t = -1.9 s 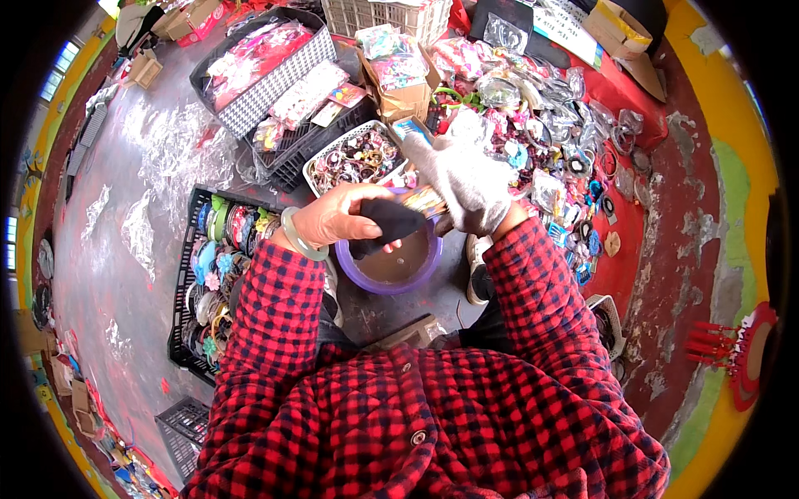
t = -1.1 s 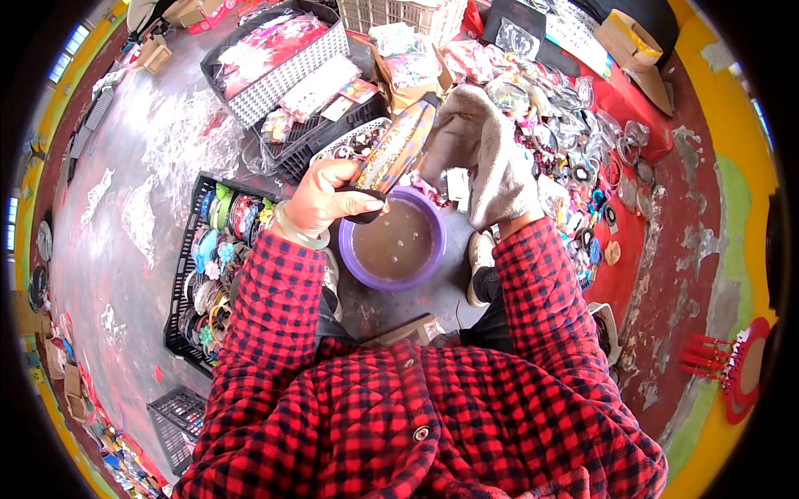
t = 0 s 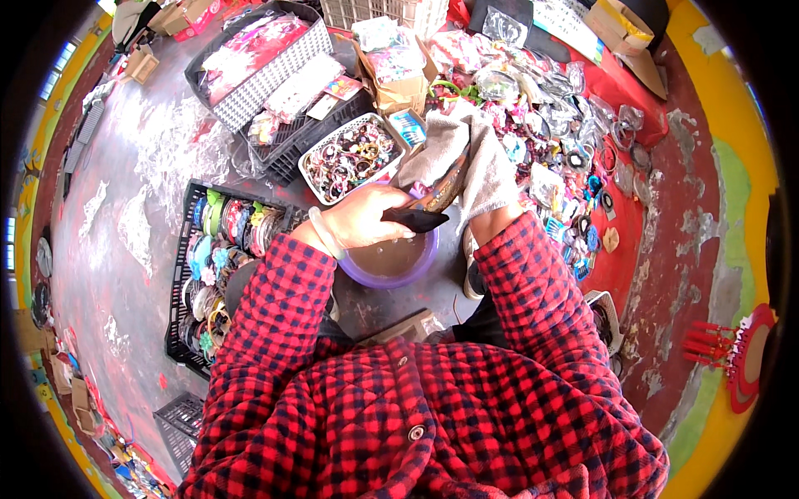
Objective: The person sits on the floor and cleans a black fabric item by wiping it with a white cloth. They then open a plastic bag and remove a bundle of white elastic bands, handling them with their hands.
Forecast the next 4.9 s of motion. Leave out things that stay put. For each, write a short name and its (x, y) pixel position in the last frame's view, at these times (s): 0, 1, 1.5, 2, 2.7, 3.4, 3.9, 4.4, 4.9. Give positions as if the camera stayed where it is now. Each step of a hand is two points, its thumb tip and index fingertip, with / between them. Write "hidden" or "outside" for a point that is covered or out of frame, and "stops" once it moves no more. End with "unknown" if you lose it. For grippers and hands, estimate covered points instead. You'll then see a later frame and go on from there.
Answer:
orange patterned headband with black bow: (427, 206) (357, 150) (367, 143) (380, 155) (380, 153) (371, 158) (362, 150) (380, 156) (378, 148)
grey-white wiping cloth: (468, 160) (476, 154) (422, 185) (439, 181) (433, 185) (422, 186) (422, 177) (434, 179) (445, 166)
left hand: (405, 242)/(409, 210) (349, 148)/(360, 122) (382, 172)/(382, 134) (382, 170)/(384, 137) (374, 177)/(384, 135) (383, 183)/(386, 171) (371, 177)/(379, 147) (375, 180)/(386, 155) (390, 163)/(394, 136)
right hand: (479, 120)/(457, 116) (501, 106)/(473, 101) (407, 177)/(399, 143) (404, 179)/(393, 127) (394, 178)/(390, 123) (400, 182)/(378, 145) (391, 177)/(369, 149) (411, 123)/(395, 132) (430, 104)/(403, 123)

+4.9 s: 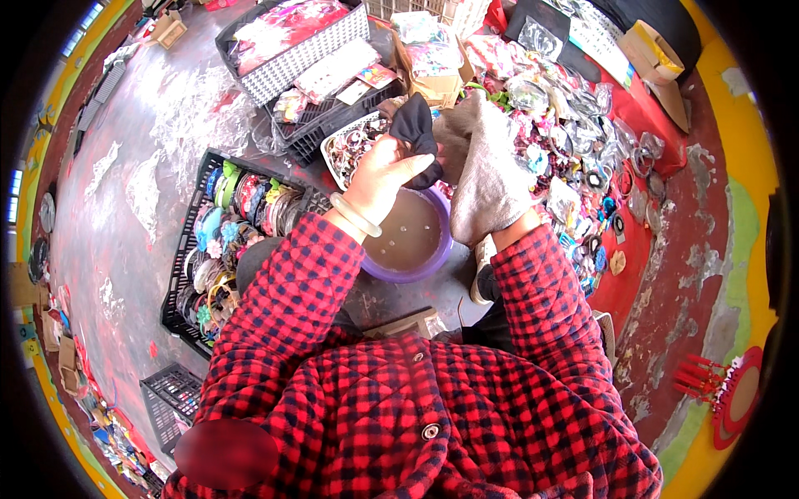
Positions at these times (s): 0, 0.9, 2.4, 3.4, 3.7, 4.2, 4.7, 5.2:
orange patterned headband with black bow: (416, 141) (438, 147) (398, 147) (407, 145) (413, 149) (400, 149) (372, 163) (355, 133)
grey-white wiping cloth: (481, 168) (479, 182) (471, 171) (445, 194) (445, 194) (465, 166) (417, 195) (468, 168)
left hand: (427, 158)/(432, 131) (443, 188)/(448, 171) (389, 126)/(400, 123) (409, 147)/(417, 140) (417, 150)/(424, 142) (388, 130)/(399, 127) (370, 132)/(385, 128) (337, 102)/(351, 106)
right hand: (475, 105)/(444, 120) (438, 178)/(440, 132) (456, 150)/(449, 130) (425, 167)/(430, 138) (419, 193)/(458, 134) (434, 151)/(434, 130) (391, 189)/(380, 168) (478, 122)/(450, 130)

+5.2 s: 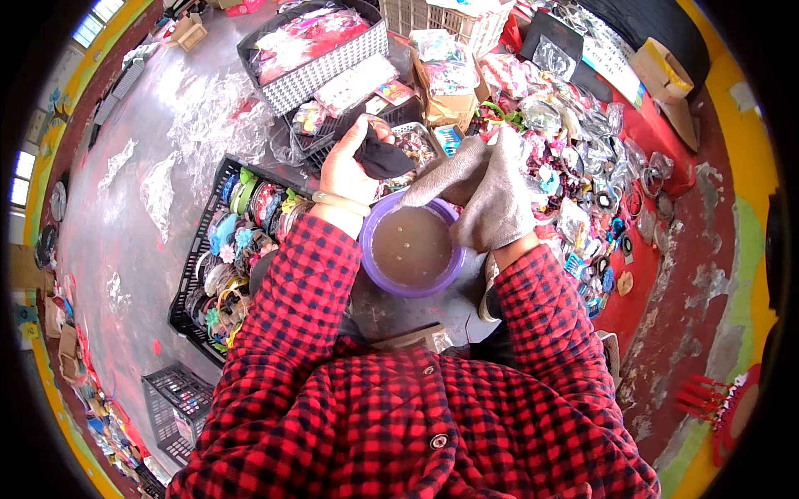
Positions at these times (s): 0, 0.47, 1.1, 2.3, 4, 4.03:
orange patterned headband with black bow: (377, 147) (384, 144) (373, 142) (405, 157) (482, 176) (482, 176)
grey-white wiping cloth: (484, 187) (504, 183) (515, 187) (498, 189) (511, 200) (511, 200)
left hand: (361, 117)/(374, 121) (338, 121)/(369, 122) (326, 115)/(354, 128) (379, 128)/(400, 126) (438, 165)/(436, 163) (433, 157)/(431, 163)
right hand: (496, 142)/(468, 149) (472, 164)/(473, 141) (513, 148)/(504, 157) (485, 151)/(484, 149) (463, 191)/(478, 179) (462, 188)/(478, 175)

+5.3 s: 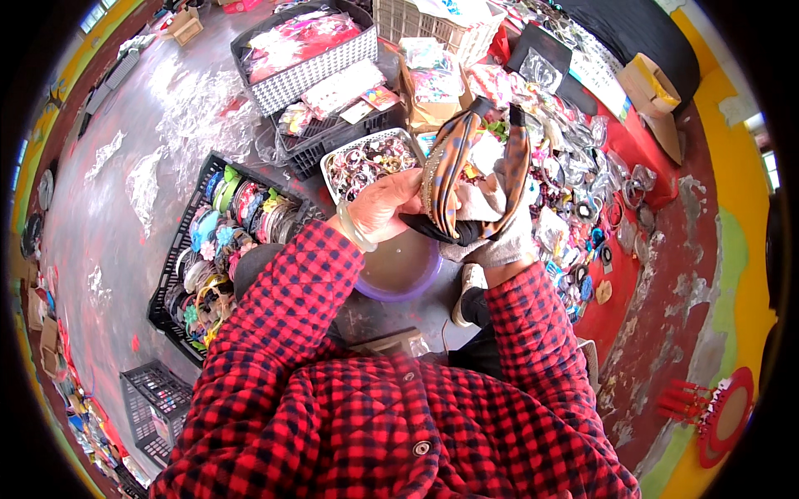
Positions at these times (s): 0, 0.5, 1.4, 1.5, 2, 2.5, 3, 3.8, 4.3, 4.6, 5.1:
orange patterned headband with black bow: (462, 187) (423, 183) (415, 171) (414, 187) (413, 187) (416, 237) (441, 207) (370, 185) (139, 300) (164, 330) (187, 301)
grey-white wiping cloth: (497, 218) (480, 210) (491, 192) (494, 192) (495, 198) (451, 231) (482, 205) (473, 201) (459, 247) (463, 259) (467, 254)
left hand: (413, 173)/(450, 179) (383, 133)/(415, 135) (419, 174)/(424, 165) (418, 173)/(426, 169) (422, 194)/(431, 179) (437, 239)/(455, 215) (428, 238)/(449, 217) (416, 185)/(421, 167) (199, 236)/(204, 205) (181, 325)/(171, 314) (215, 290)/(201, 294)
right hand: (502, 163)/(486, 136) (493, 171)/(480, 150) (466, 189)/(466, 182) (469, 189)/(470, 183) (478, 160)/(479, 170) (429, 197)/(441, 187) (466, 175)/(483, 167) (507, 160)/(505, 154) (479, 210)/(469, 203) (471, 223)/(462, 216) (469, 226)/(464, 223)

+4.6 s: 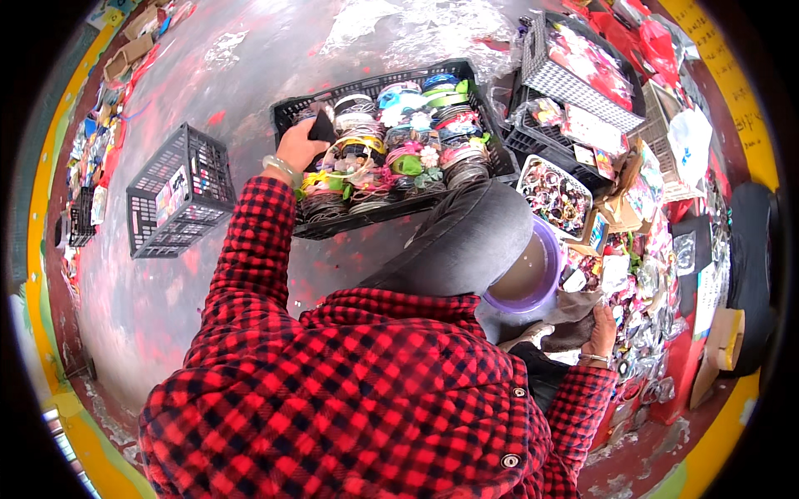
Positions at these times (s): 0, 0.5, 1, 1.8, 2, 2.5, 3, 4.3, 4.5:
orange patterned headband with black bow: (320, 131) (342, 133) hidden hidden hidden hidden hidden (387, 153) (387, 153)
grey-white wiping cloth: (568, 322) (565, 320) (550, 299) (636, 344) (644, 374) hidden hidden (617, 315) (621, 311)
clear plastic bag of bands: hidden hidden hidden (581, 364) (581, 364) (581, 364) (578, 368) (676, 265) (687, 251)
left hand: (326, 144)/(325, 126) (364, 148)/(346, 138) (364, 128)/(356, 124) (586, 282)/(583, 280) (583, 283)/(582, 281) (566, 297)/(568, 292) (561, 297)/(562, 293) (618, 223)/(627, 214) (623, 210)/(630, 197)
right hand: (596, 306)/(594, 296) (585, 305)/(582, 299) (559, 302)/(557, 300) (674, 342)/(666, 331) (677, 380)/(667, 376) (569, 374)/(579, 363) (572, 370)/(573, 364) (646, 281)/(648, 286) (657, 288)/(654, 291)

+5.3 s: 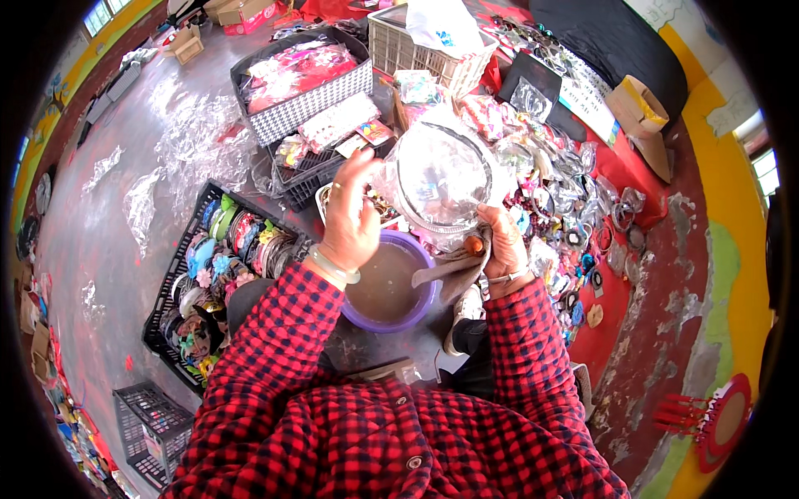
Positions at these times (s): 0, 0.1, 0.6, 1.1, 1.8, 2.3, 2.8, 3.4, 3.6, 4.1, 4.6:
grey-white wiping cloth: (457, 266) (460, 267) (459, 274) (473, 231) (458, 260) hidden hidden (448, 286) (444, 279) (477, 288) (441, 277)
clear plastic bag of bands: (442, 172) (436, 176) (408, 206) (424, 203) (398, 231) (388, 219) (382, 235) (385, 206) (388, 212) (397, 282) (401, 233)
left hand: (381, 196)/(381, 164) (362, 173)/(360, 154) (360, 187)/(376, 171) (374, 198)/(384, 183) (357, 178)/(370, 178) (356, 178)/(364, 181) (360, 183)/(366, 187) (333, 171)/(350, 172) (339, 165)/(353, 163) (405, 248)/(419, 227) (394, 196)/(402, 189)
right hand: (483, 206)/(473, 197) (480, 217)/(468, 201) (458, 233)/(449, 204) (457, 223)/(465, 199) (451, 230)/(456, 229) (435, 234)/(432, 218) (433, 236)/(431, 233) (435, 219)/(445, 206) (438, 222)/(433, 216) (443, 260)/(436, 242) (417, 235)/(432, 229)

